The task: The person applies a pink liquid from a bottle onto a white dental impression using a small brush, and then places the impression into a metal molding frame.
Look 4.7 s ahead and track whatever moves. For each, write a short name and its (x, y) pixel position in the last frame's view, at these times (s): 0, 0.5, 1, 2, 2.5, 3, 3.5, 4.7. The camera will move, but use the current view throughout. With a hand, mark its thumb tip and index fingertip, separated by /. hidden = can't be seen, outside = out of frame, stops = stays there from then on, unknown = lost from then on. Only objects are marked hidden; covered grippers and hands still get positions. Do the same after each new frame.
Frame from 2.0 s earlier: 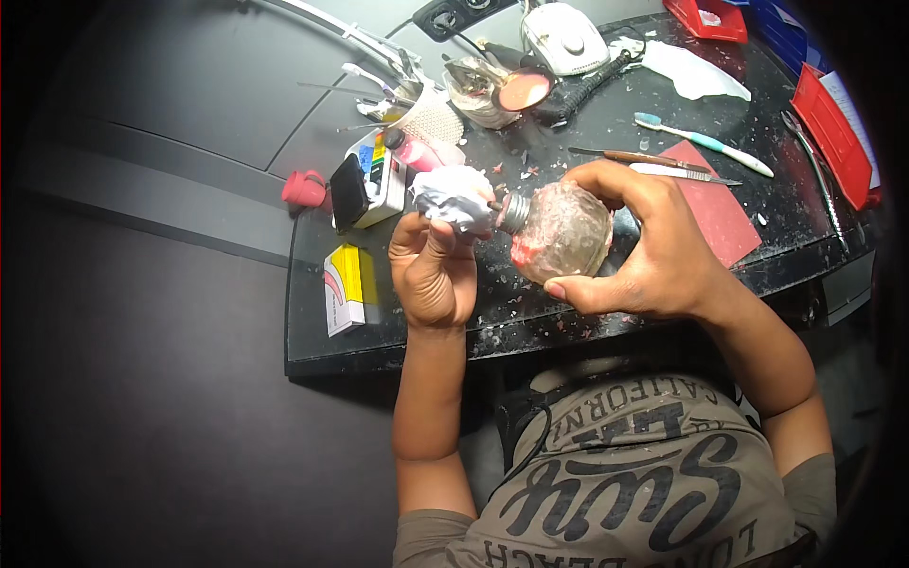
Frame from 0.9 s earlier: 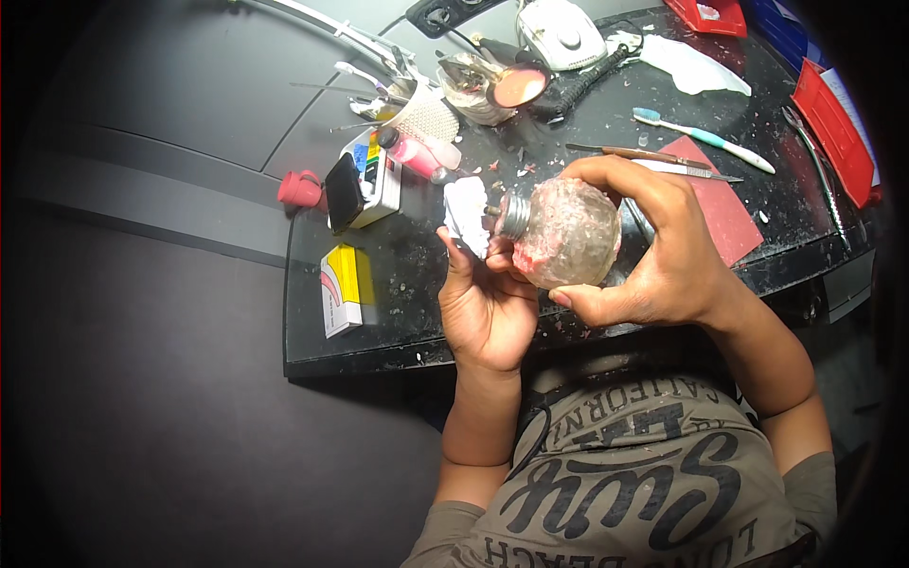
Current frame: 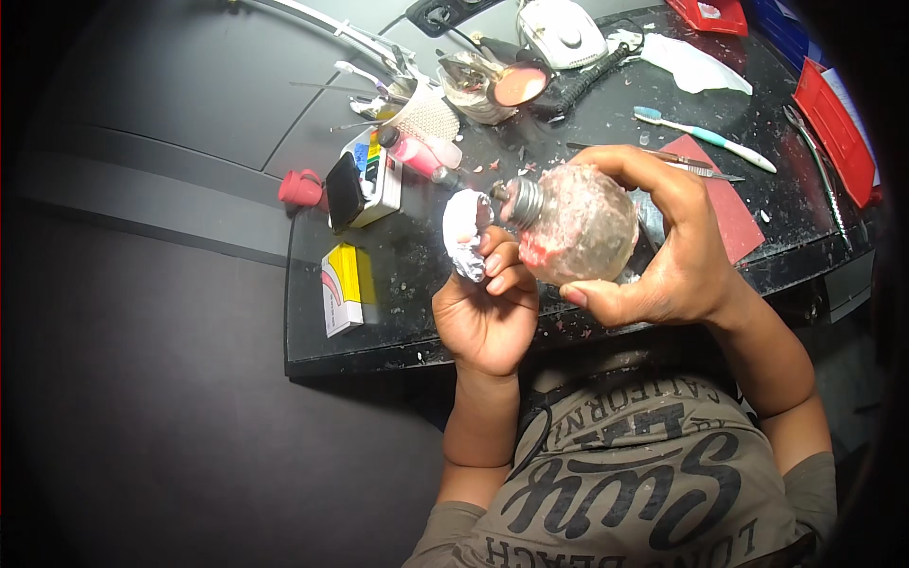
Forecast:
white dental cast with pink wax denture: (464, 234) (463, 239) (464, 241) (465, 273) (464, 268) (463, 272) (437, 238) (465, 240)
round glass spirit lamp: (577, 224) (569, 250) (567, 259) (584, 238) (577, 251) (576, 259) (592, 224) (600, 218)
left hand: (453, 253)/(459, 225) (452, 261)/(462, 240) (436, 258)/(461, 239) (423, 256)/(448, 269) (421, 253)/(440, 261) (421, 266)/(438, 278) (440, 253)/(446, 230) (426, 279)/(465, 199)
right hand: (578, 283)/(585, 173) (579, 300)/(577, 190) (580, 307)/(573, 202) (591, 292)/(590, 185) (584, 303)/(584, 200) (589, 307)/(581, 202) (591, 283)/(597, 181) (599, 275)/(604, 176)

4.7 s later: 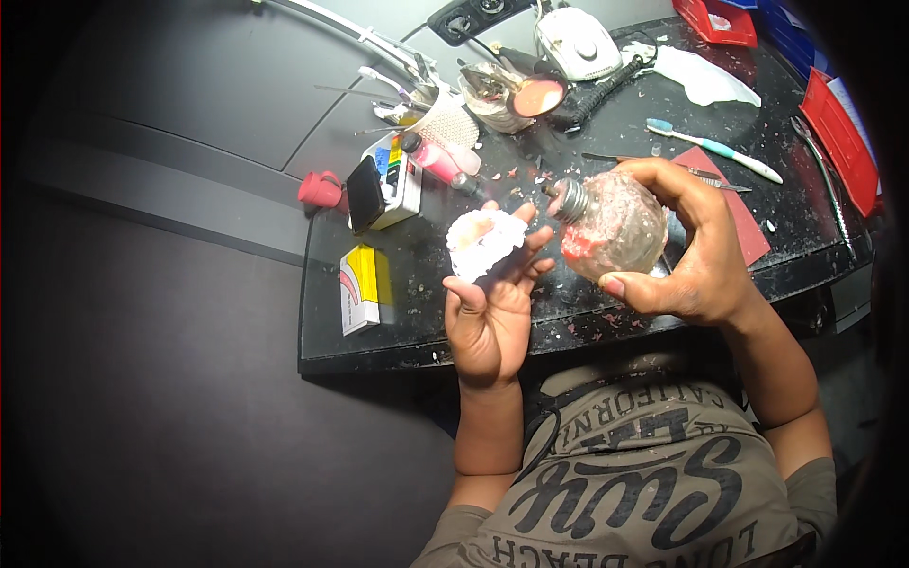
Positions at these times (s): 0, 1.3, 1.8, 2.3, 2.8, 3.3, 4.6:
white dental cast with pink wax denture: (484, 243) (509, 255) (509, 254) (491, 237) (505, 249) (510, 255) (483, 257)
round glass spirit lamp: (612, 224) (591, 260) (590, 260) (600, 239) (592, 254) (591, 260) (607, 232)
left hand: (447, 278)/(484, 205) (554, 308)/(474, 202) (557, 307)/(469, 203) (425, 256)/(481, 208) (550, 301)/(459, 201) (553, 308)/(470, 204) (522, 287)/(450, 205)
right hand: (610, 278)/(617, 186) (594, 307)/(600, 220) (596, 310)/(599, 222) (601, 292)/(606, 201) (594, 301)/(599, 217) (597, 307)/(598, 223) (607, 272)/(612, 204)

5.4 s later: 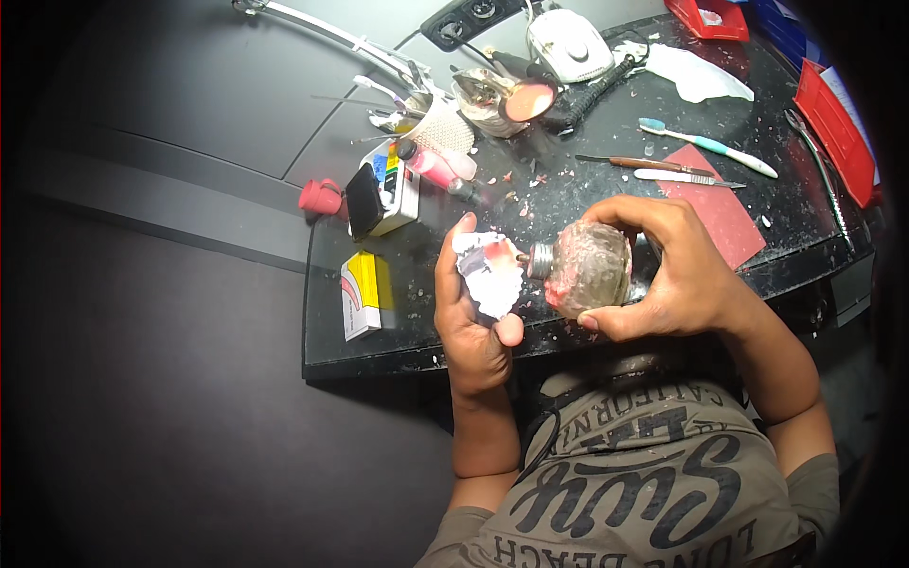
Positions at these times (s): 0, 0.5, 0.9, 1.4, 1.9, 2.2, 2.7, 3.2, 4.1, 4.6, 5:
white dental cast with pink wax denture: (490, 271) (491, 273) (483, 278) (494, 281) (502, 285) (505, 289) (500, 287) (485, 283) stops
round glass spirit lamp: (587, 268) (588, 270) (589, 271) (585, 286) (582, 284) (582, 289) (582, 286) (581, 283) (586, 274) (582, 286) (581, 290)
left hand: (531, 332)/(451, 219) (525, 339)/(454, 220) (448, 346)/(478, 232) (480, 358)/(482, 231) (518, 370)/(483, 231) (534, 376)/(486, 231) (509, 368)/(481, 232) (435, 348)/(491, 245) (392, 317)/(489, 244) (408, 324)/(494, 239) (416, 332)/(493, 241)

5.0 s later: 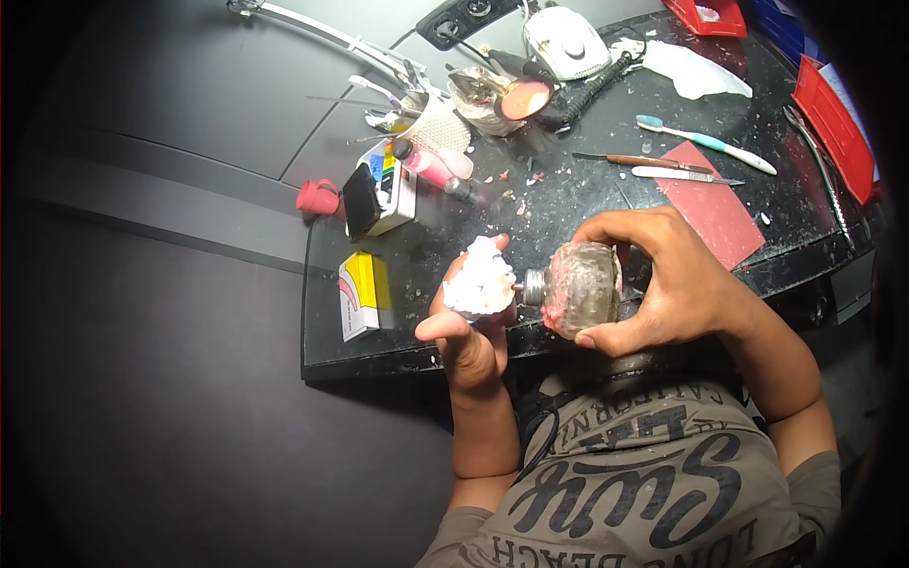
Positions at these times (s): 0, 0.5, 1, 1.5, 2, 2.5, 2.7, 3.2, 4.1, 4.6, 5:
white dental cast with pink wax denture: (480, 280) (480, 280) (470, 267) (485, 265) (482, 272) (489, 284) (487, 275) (497, 286) (542, 299) stops
round glass spirit lamp: (578, 290) (580, 286) (589, 230) (576, 205) stops
small metal ladle of pink wax: (525, 99) (525, 99) (525, 99) (525, 99) (526, 115) (547, 149) (540, 152) stops
flat steel scalpel: (686, 175) (686, 175) (686, 175) (686, 175) (686, 175) (686, 175) (686, 175) (674, 174) (617, 296) (599, 309) (597, 306)
left hand: (413, 333)/(490, 240) (406, 325)/(489, 239) (421, 296)/(473, 231) (454, 294)/(481, 228) (453, 313)/(475, 229) (491, 337)/(464, 232) (514, 309)/(460, 233) (509, 327)/(483, 249) (574, 339)/(523, 269) stops
right hand: (593, 331)/(590, 260) (596, 328)/(590, 254) (586, 271)/(604, 197) (600, 176)/(611, 147) (556, 91)/(554, 101) (590, 104)/(614, 123) (638, 119)/(645, 118) (712, 172)/(705, 168) (592, 287)/(578, 276) (576, 295)/(569, 288) (573, 294)/(566, 289)

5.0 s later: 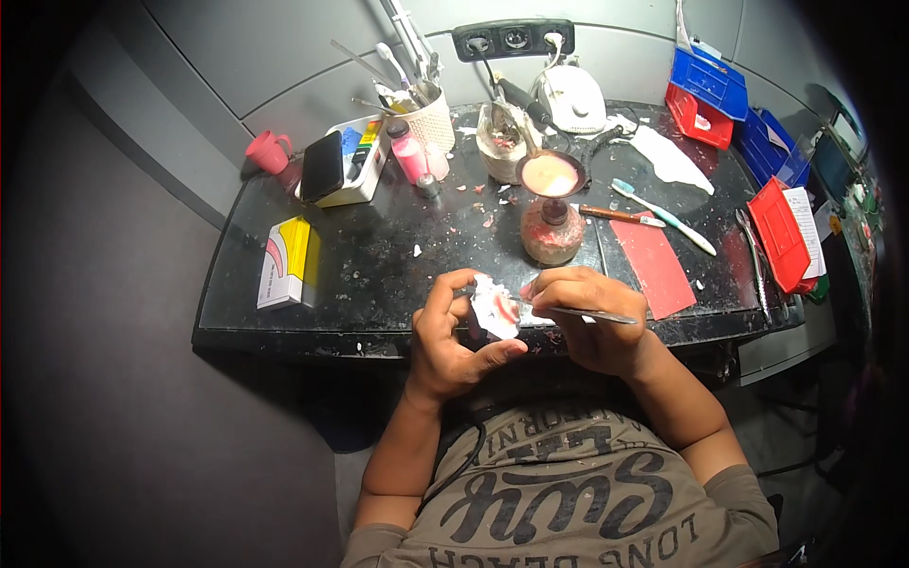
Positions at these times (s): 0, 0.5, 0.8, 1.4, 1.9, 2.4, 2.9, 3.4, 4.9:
white dental cast with pink wax denture: (496, 307) (495, 295) (498, 296) (497, 297) (496, 296) (498, 299) (498, 300) (495, 300) (478, 286)
flat steel scalpel: (579, 312) (610, 299) (590, 288) (584, 291) (596, 287) (583, 296) (581, 295) (600, 288) (612, 286)
left hand: (524, 348)/(479, 275) (528, 334)/(484, 259) (527, 333)/(490, 260) (527, 335)/(488, 262) (529, 337)/(482, 256) (531, 341)/(481, 256) (532, 342)/(484, 259) (524, 341)/(481, 255) (474, 318)/(470, 256)
right hand: (540, 305)/(542, 296) (554, 300)/(554, 286) (543, 295)/(546, 285) (537, 298)/(542, 289) (546, 289)/(548, 281) (535, 299)/(539, 286) (531, 300)/(535, 287) (549, 293)/(549, 283) (637, 292)/(649, 285)

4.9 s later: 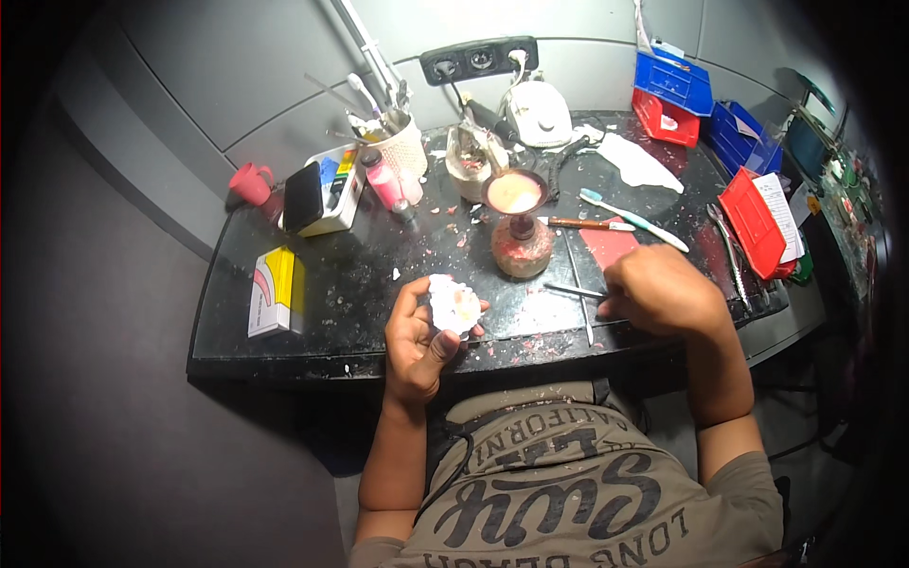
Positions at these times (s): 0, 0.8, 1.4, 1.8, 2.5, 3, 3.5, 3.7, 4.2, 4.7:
white dental cast with pink wax denture: (454, 304) (456, 305) (493, 276) (478, 287) (479, 294) (479, 293) (482, 293) (478, 287) stops
wooden-handled wax knife: (585, 223) (625, 175) (632, 167) (633, 167) (673, 138) (632, 172) (611, 182) stops
left hand: (451, 334)/(447, 275) (475, 335)/(446, 272) (498, 285)/(480, 251) (463, 306)/(480, 258) (485, 331)/(470, 253) (482, 328)/(467, 251) (492, 334)/(469, 251) (495, 329)/(457, 245) (501, 323)/(454, 243) (501, 322)/(454, 243)
right hand: (612, 296)/(624, 289) (615, 173)/(610, 161) (630, 159)/(627, 116) (629, 154)/(650, 106) (657, 130)/(631, 139) (608, 176)/(599, 173) (605, 181)/(592, 175) (607, 177)/(603, 165) (615, 165)/(603, 165) (614, 164)/(602, 166)

